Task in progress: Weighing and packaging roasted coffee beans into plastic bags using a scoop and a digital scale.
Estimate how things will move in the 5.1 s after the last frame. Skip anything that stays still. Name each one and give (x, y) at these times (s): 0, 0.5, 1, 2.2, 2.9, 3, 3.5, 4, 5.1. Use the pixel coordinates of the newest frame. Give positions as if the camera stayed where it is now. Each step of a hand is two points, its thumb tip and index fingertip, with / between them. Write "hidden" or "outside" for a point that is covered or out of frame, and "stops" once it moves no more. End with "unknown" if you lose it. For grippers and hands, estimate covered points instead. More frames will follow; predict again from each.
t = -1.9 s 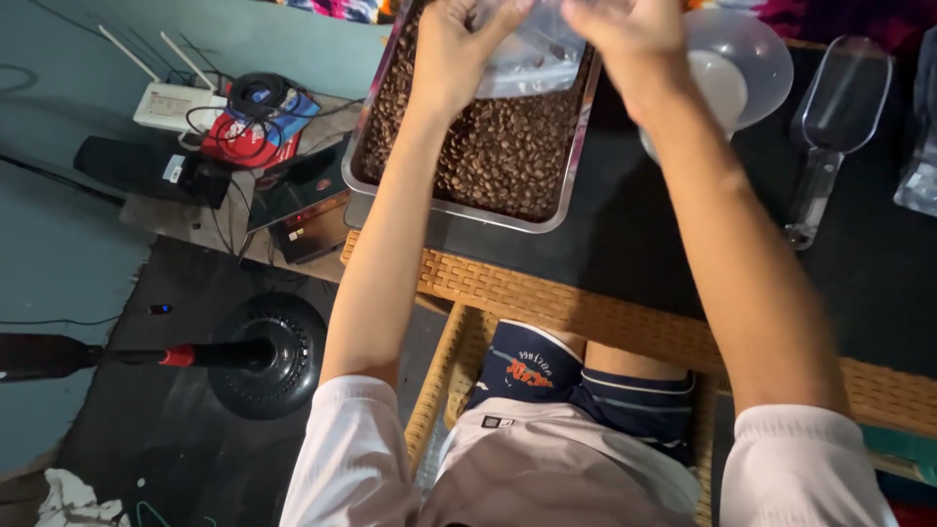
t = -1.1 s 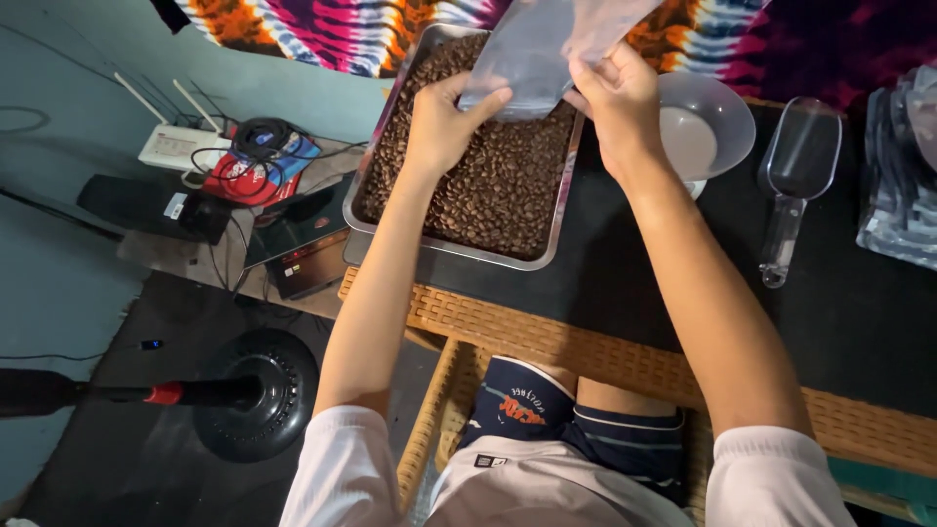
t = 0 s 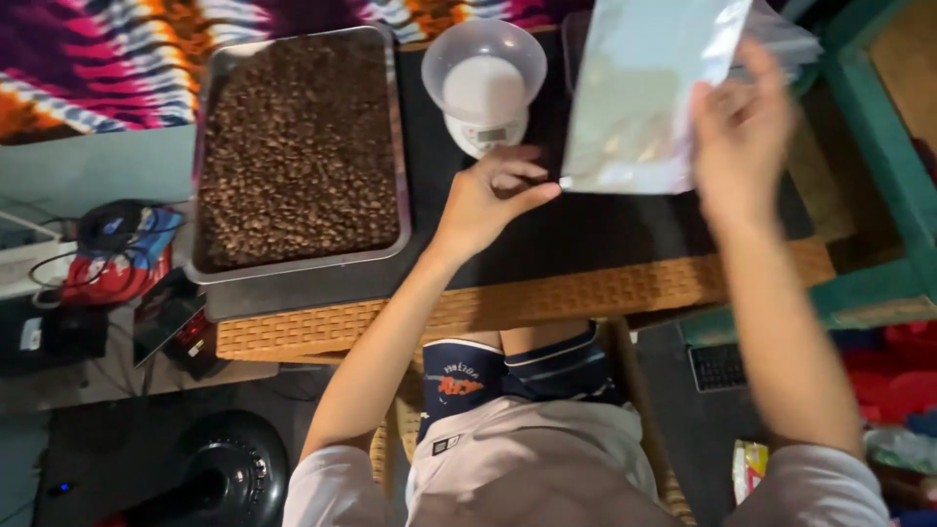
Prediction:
clear and silver plastic pouch: (649, 88) (676, 46) (698, 13) stops
clear plastic scoop: (596, 84) (596, 84) (596, 84) (596, 84) (596, 84) (596, 84) (602, 104) (541, 121) (353, 198)
white digital scale with clear bowl: (485, 97) (485, 97) (485, 97) (475, 140) stops
left hand: (553, 189)/(538, 154) (550, 208)/(547, 199) (516, 188)/(499, 158) (506, 234)/(473, 188) (488, 230)/(478, 200) (483, 231)/(481, 211) (322, 169)/(279, 138) (287, 150)/(284, 125) (282, 167)/(320, 154)

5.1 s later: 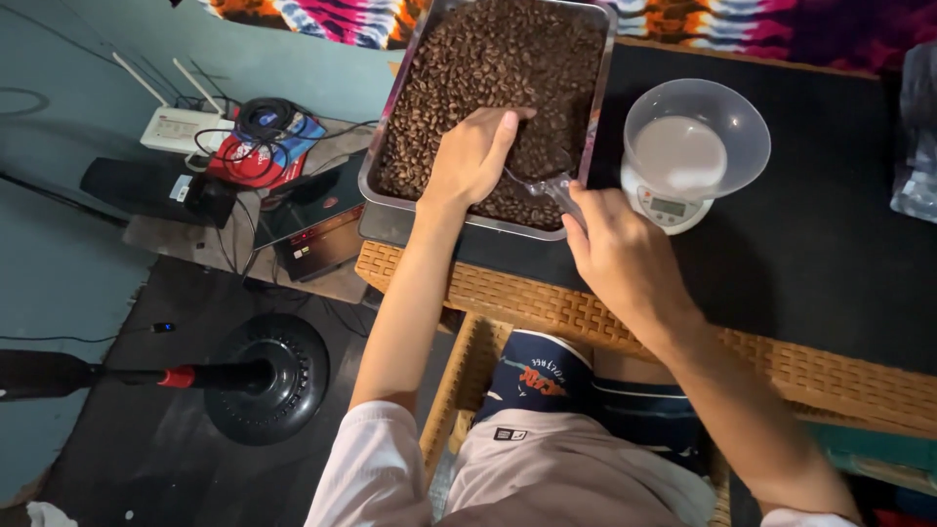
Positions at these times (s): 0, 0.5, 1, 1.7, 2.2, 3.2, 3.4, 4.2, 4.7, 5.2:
clear plastic scoop: (542, 168) (549, 176) (559, 167) (564, 157) (575, 143) (793, 103) (816, 111) (814, 115) (816, 111) (816, 104)
left hand: (508, 115)/(531, 115) (491, 105)/(516, 80) (508, 112)/(526, 95) (500, 104)/(510, 76) (523, 132)/(498, 59) (749, 126)/(707, 28) (750, 119)/(725, 44) (726, 130)/(727, 81) (702, 123)/(702, 96) (685, 127)/(685, 104)
right hand: (564, 216)/(572, 190) (581, 231)/(585, 205) (590, 228)/(598, 201) (600, 222)/(611, 196) (617, 213)/(631, 183) (874, 126)/(859, 113) (906, 117)/(882, 113) (896, 111)/(882, 117) (890, 101)/(892, 104) (886, 95)/(887, 98)

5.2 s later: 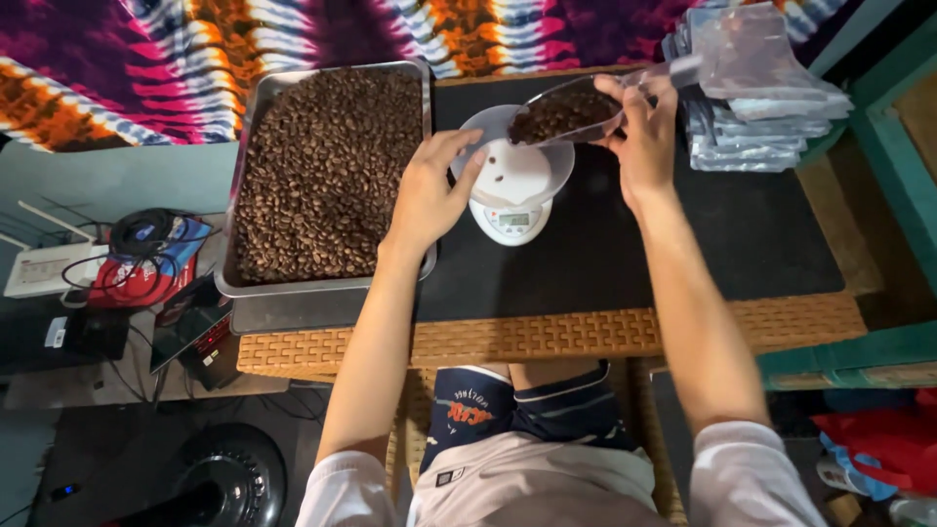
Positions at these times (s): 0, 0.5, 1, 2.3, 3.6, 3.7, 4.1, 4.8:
clear plastic scoop: (593, 105) (594, 114) (595, 122) (592, 122) (617, 114) stops
left hand: (481, 157)/(480, 135) (486, 168)/(489, 148) (486, 168)/(488, 149) (494, 174)/(495, 151) (483, 170)/(486, 147) stops
right hand: (629, 90)/(639, 89) (631, 99)/(639, 101) (632, 108)/(643, 108) (626, 109)/(637, 106) (655, 106)/(665, 107) stops

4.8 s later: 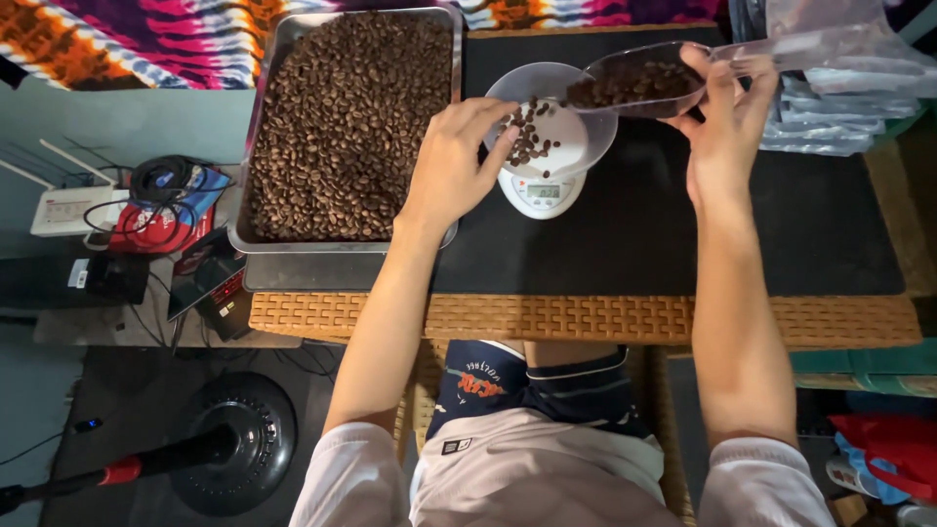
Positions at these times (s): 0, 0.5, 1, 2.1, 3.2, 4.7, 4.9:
left hand: (513, 133)/(516, 106) (515, 134)/(518, 108) (517, 135)/(520, 110) (514, 131)/(516, 106) (510, 129)/(512, 104) (486, 119)/(490, 97) (469, 115)/(474, 97)

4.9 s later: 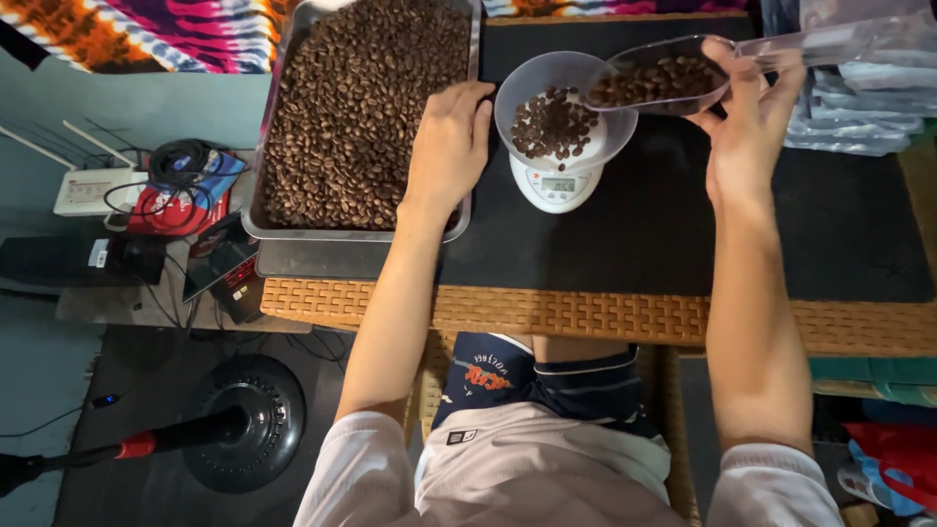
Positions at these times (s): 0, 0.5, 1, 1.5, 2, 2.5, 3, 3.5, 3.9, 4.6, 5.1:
clear plastic scoop: (697, 72) (702, 70) (684, 77) (706, 68) (711, 66) (692, 64) (679, 72) (704, 63) (718, 71) (732, 70) (715, 71)
left hand: (485, 105)/(491, 86) (508, 114)/(506, 82) stops
right hand: (746, 63)/(759, 51) (747, 58)/(757, 55) (732, 61)/(741, 56) (760, 61)/(778, 40) (758, 61)/(783, 43) (739, 66)/(763, 41) (719, 73)/(746, 44) (748, 59)/(785, 36) (773, 60)/(793, 40) (783, 62)/(809, 41) (770, 62)/(794, 36)

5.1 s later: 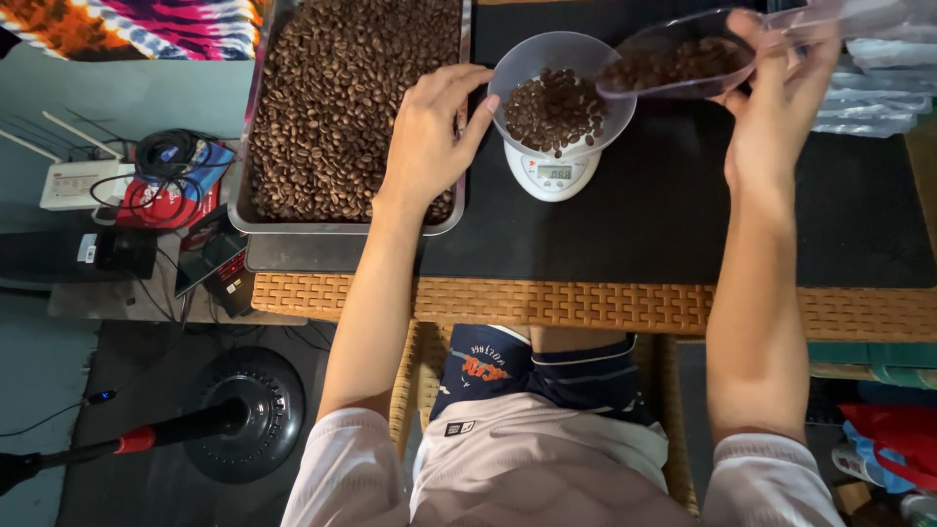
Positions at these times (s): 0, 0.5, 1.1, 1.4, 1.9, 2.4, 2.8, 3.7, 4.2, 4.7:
clear plastic scoop: (717, 50) (721, 51) (720, 51) (718, 52) (699, 60) (705, 67) (686, 65) (699, 63) (703, 60) (695, 62)
left hand: (495, 101)/(492, 74) (494, 101)/(491, 76) (494, 104)/(491, 80) (494, 105)/(492, 80) (493, 109)/(490, 83) (492, 113)/(491, 85) (491, 116)/(489, 89) (499, 119)/(501, 87) stops
right hand: (775, 39)/(801, 12) (770, 39)/(801, 18) (768, 38)/(790, 26) (765, 37)/(786, 27) (754, 45)/(760, 41) (753, 60)/(766, 54) (736, 61)/(761, 35) (741, 61)/(761, 43) (756, 63)/(782, 36) (741, 64)/(770, 33)

